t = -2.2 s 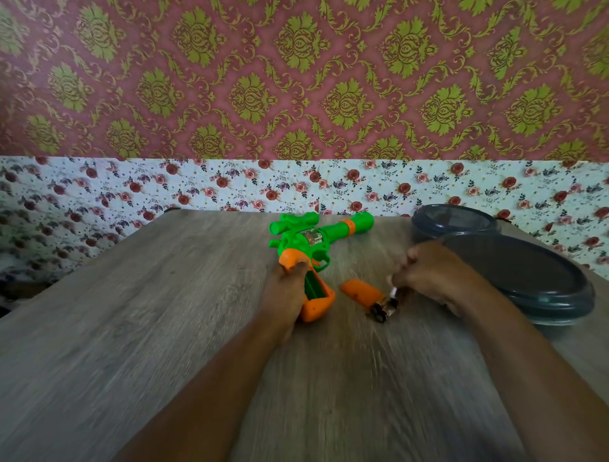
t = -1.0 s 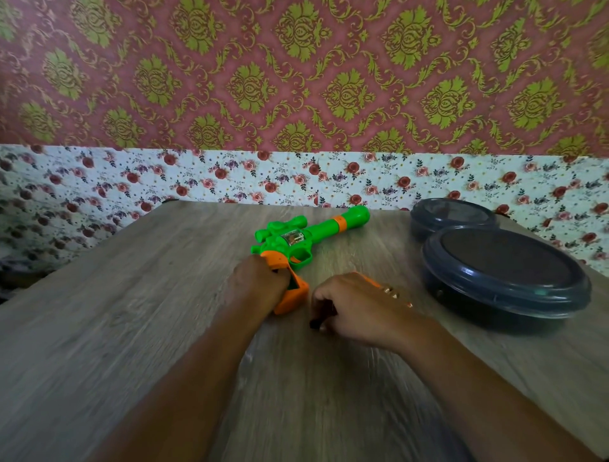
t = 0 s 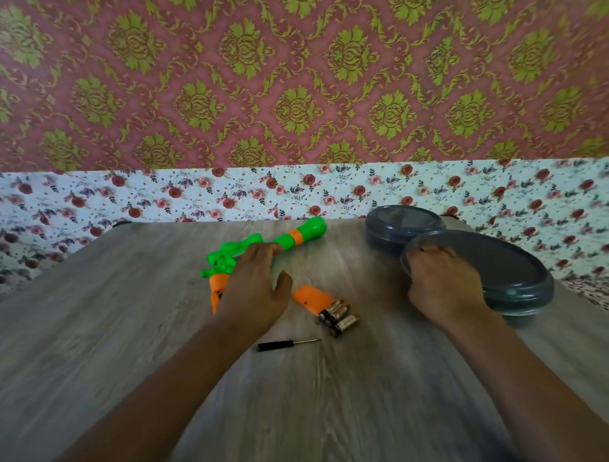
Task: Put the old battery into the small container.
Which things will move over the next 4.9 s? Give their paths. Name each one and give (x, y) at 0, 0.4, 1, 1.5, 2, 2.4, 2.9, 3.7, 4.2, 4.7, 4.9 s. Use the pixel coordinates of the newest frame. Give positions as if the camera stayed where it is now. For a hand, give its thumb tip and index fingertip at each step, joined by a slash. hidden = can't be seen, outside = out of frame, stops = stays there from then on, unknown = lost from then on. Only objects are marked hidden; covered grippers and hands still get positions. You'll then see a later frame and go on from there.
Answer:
small round plastic container: (401, 235) (408, 233) (388, 243) (357, 274) (345, 270) (351, 265) (347, 268) (335, 270) (329, 267) (321, 270) (319, 269)
small round grey lid: (404, 221) (408, 219) (388, 226) (356, 246) (351, 241) (346, 237) (339, 239) (339, 241) (341, 240) stops
left hand: (283, 271)/(279, 246) (375, 249)/(374, 221) (365, 252)/(374, 224) (337, 277)/(333, 250) (317, 281)/(322, 238) (333, 285)/(346, 239) (328, 282)/(335, 234) (312, 270)/(304, 228) (314, 276)/(296, 240) (317, 260)/(292, 223) (316, 261)/(298, 227)
right hand: (421, 279)/(411, 259) (422, 273)/(426, 241) (397, 295)/(396, 277) (392, 278)/(383, 242) (364, 273)/(346, 243) (373, 252)/(369, 244) (369, 265)/(362, 239) (346, 264)/(353, 235) (312, 268)/(324, 249) (327, 263)/(339, 252) (325, 255)/(339, 249)

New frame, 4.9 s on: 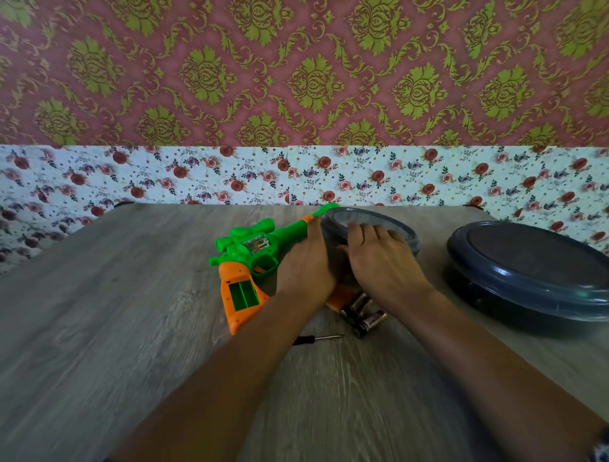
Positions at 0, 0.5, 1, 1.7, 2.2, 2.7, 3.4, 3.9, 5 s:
small round plastic container: (341, 261) (356, 254) (360, 251) (363, 247) (363, 247) (363, 247) (363, 247) (363, 247) (358, 263)
small round grey lid: (370, 226) (378, 216) (393, 222) (409, 225) (409, 225) (409, 225) (409, 225) (409, 225) (390, 221)
black and copper battery: (370, 323) (370, 323) (370, 323) (370, 326) (380, 335) (379, 335) (381, 280) (380, 253) hidden
black and copper battery: (362, 313) (362, 313) (362, 313) hidden hidden (384, 325) hidden hidden hidden
black and copper battery: (354, 307) (354, 307) (354, 307) hidden hidden (367, 312) (352, 256) (359, 260) hidden
left hand: (338, 252)/(317, 214) (350, 270)/(325, 226) (338, 264)/(312, 236) (365, 297)/(352, 294) (377, 309)/(361, 304) (365, 309)/(359, 315) (351, 247)/(352, 245) (355, 259)/(352, 257) (345, 267)/(332, 221)
right hand: (349, 246)/(362, 239) (380, 228)/(387, 210) (397, 236)/(403, 217) (378, 337)/(360, 294) (387, 348)/(386, 322) (387, 350)/(386, 325) (385, 294)/(390, 291) (375, 245)/(383, 244) (369, 271)/(349, 237)

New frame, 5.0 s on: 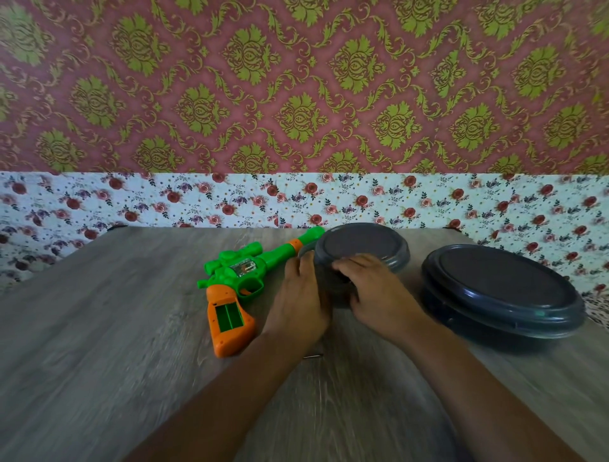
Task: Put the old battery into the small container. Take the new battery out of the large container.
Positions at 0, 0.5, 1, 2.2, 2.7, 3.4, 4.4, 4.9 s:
small round plastic container: (338, 285) (340, 285) (337, 285) (343, 286) (338, 289) (344, 289) (359, 270) (395, 246)
small round grey lid: (362, 247) (358, 246) (358, 242) (341, 255) (346, 255) (343, 261) (367, 248) (405, 229)
left hand: (325, 289)/(314, 246) (326, 290)/(314, 248) (327, 296)/(317, 253) (325, 294)/(322, 257) (311, 245)/(297, 254) (312, 253)/(304, 261) (360, 305)/(341, 272) (377, 330)/(367, 296)
right hand: (347, 292)/(329, 261) (355, 289)/(336, 258) (347, 281)/(348, 253) (354, 292)/(348, 251) (338, 277)/(352, 264) (332, 246)/(344, 246) (368, 268)/(356, 246) (409, 249)/(390, 221)

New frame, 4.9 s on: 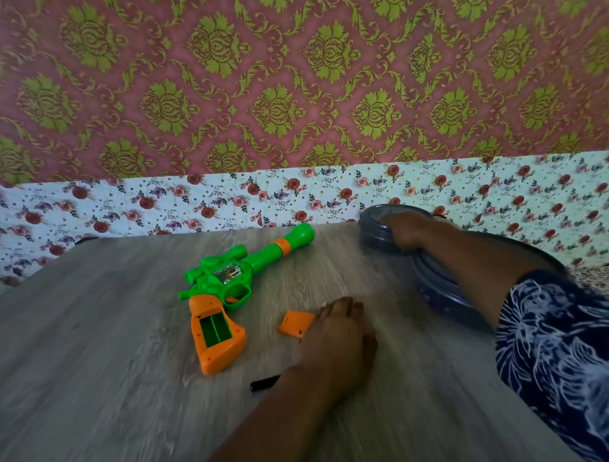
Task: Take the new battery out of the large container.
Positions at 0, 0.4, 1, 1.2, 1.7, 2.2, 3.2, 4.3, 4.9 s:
small round plastic container: (384, 238) (398, 233) stops
large round plastic container: (461, 303) (461, 303) (489, 322) (452, 342) (440, 334) (440, 333) (444, 316) (450, 316) (454, 316)
large round grey lid: (481, 269) (481, 269) (491, 282) (450, 296) (444, 290) (444, 290) (477, 265) stops
left hand: (374, 327)/(360, 292) (374, 326)/(364, 302) (424, 334)/(382, 275) (441, 361)/(370, 271) (433, 344)/(353, 277) (433, 351)/(362, 282) (422, 348)/(360, 268) (433, 350)/(373, 269) (403, 283)/(396, 248)
right hand: (398, 239)/(377, 213) (387, 224)/(371, 221) (429, 261)/(439, 276) (390, 271)/(393, 287) (396, 330)/(405, 283) (420, 337)/(440, 326) (485, 275)/(478, 247) (414, 300)/(399, 304) (401, 313)/(396, 308)

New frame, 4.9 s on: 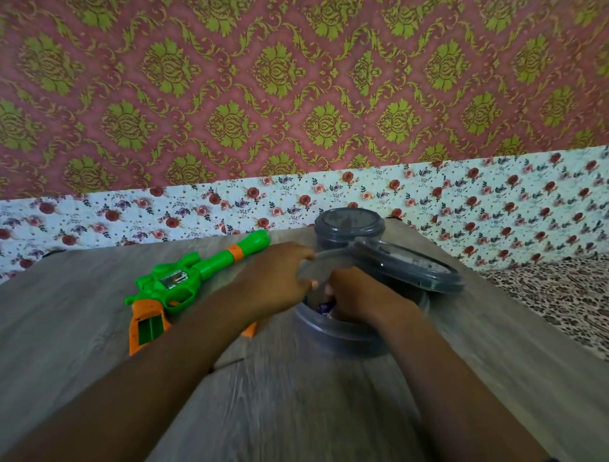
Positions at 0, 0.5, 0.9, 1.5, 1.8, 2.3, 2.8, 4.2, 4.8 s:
large round plastic container: (358, 310) (356, 307) (356, 307) (356, 307) (356, 307) (356, 307) (356, 307) (338, 322) (350, 315)
large round grey lid: (405, 264) (405, 264) (405, 264) (405, 264) (405, 264) (405, 264) (405, 264) (362, 272) (360, 273)
purple battery: hidden hidden (292, 265) (267, 337) (262, 348) hidden hidden hidden hidden
purple battery: hidden hidden (326, 294) (269, 312) (269, 346) hidden hidden hidden hidden
purple battery: hidden hidden (331, 289) (276, 309) (276, 318) (276, 332) (274, 332) hidden hidden
left hand: (318, 282)/(318, 250) (309, 304)/(307, 287) (307, 280)/(295, 238) (264, 357)/(257, 287) (266, 357)/(259, 286) (263, 350)/(261, 283) (271, 358)/(260, 287) (304, 359)/(302, 289) (309, 364)/(295, 294)
right hand: (330, 310)/(325, 305) (332, 308)/(327, 295) (326, 295)/(324, 281) (250, 319)/(248, 297) (260, 328)/(258, 306) (267, 340)/(260, 325) (266, 345)/(255, 335) (334, 328)/(324, 288) (320, 312)/(302, 279)

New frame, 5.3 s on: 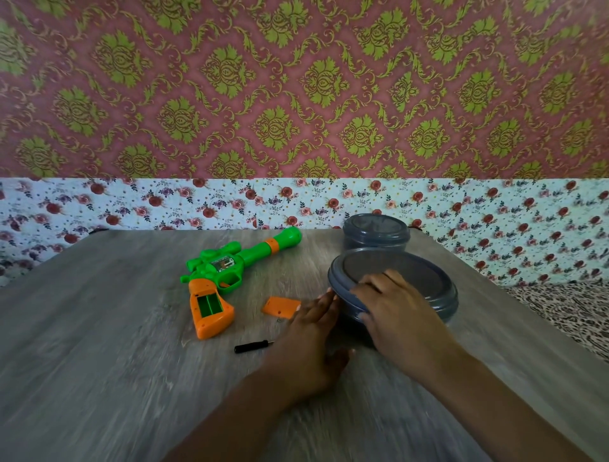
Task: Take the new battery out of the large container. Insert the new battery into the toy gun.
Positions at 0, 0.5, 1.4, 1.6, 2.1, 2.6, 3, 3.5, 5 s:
large round plastic container: (385, 311) (385, 314) (389, 318) (390, 316) (389, 321) (389, 321) (392, 319) (428, 297) (427, 297)
large round grey lid: (393, 280) (391, 280) (392, 281) (392, 280) (388, 283) (389, 282) (390, 282) (430, 265) (428, 268)
left hand: (354, 346)/(343, 284) (363, 322)/(369, 260) (356, 332)/(363, 292) (372, 323)/(375, 277) (345, 249)/(329, 262) (343, 249)/(322, 260) (362, 279)/(349, 270) (405, 273)/(386, 256) (212, 283)/(202, 301)
right hand: (353, 317)/(344, 287) (371, 338)/(378, 262) (374, 316)/(393, 299) (375, 345)/(379, 279) (409, 249)/(414, 257) (415, 246)/(424, 259) (392, 263)/(397, 273) (438, 264)/(434, 266) (318, 312)/(333, 316)

